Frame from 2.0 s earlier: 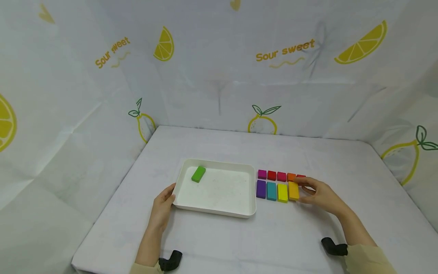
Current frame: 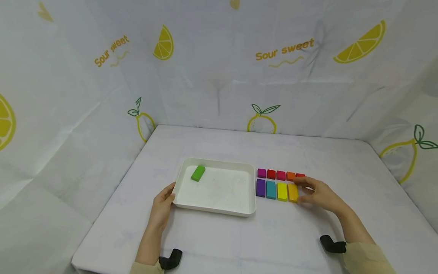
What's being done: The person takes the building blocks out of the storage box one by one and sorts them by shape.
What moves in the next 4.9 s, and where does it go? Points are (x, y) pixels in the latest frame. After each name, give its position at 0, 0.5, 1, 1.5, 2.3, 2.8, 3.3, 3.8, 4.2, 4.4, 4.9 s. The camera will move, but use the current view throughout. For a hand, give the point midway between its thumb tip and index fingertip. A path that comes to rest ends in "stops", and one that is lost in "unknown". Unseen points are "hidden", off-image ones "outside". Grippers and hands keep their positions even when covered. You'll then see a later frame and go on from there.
green rectangular block: (198, 173) (198, 173) (198, 173) (198, 173) (198, 173) (198, 173) (198, 173) (198, 173) (198, 173) (199, 173) (211, 169)
right hand: (300, 191) (286, 172) (249, 163) (220, 167) (206, 172) (206, 172) (204, 174) (203, 174) (204, 174) (204, 173) (217, 169)

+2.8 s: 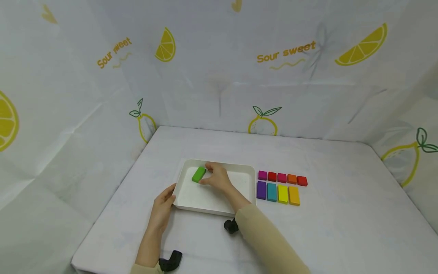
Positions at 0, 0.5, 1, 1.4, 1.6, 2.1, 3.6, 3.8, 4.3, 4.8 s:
green rectangular block: (198, 174) (198, 174) (198, 174) (199, 174) (199, 175) (212, 171) (302, 176) (307, 181) (306, 193) (304, 196)
right hand: (207, 173) (204, 175) (203, 175) (204, 175) (205, 175) (218, 171) (309, 175) (314, 182) (311, 194) (310, 196)

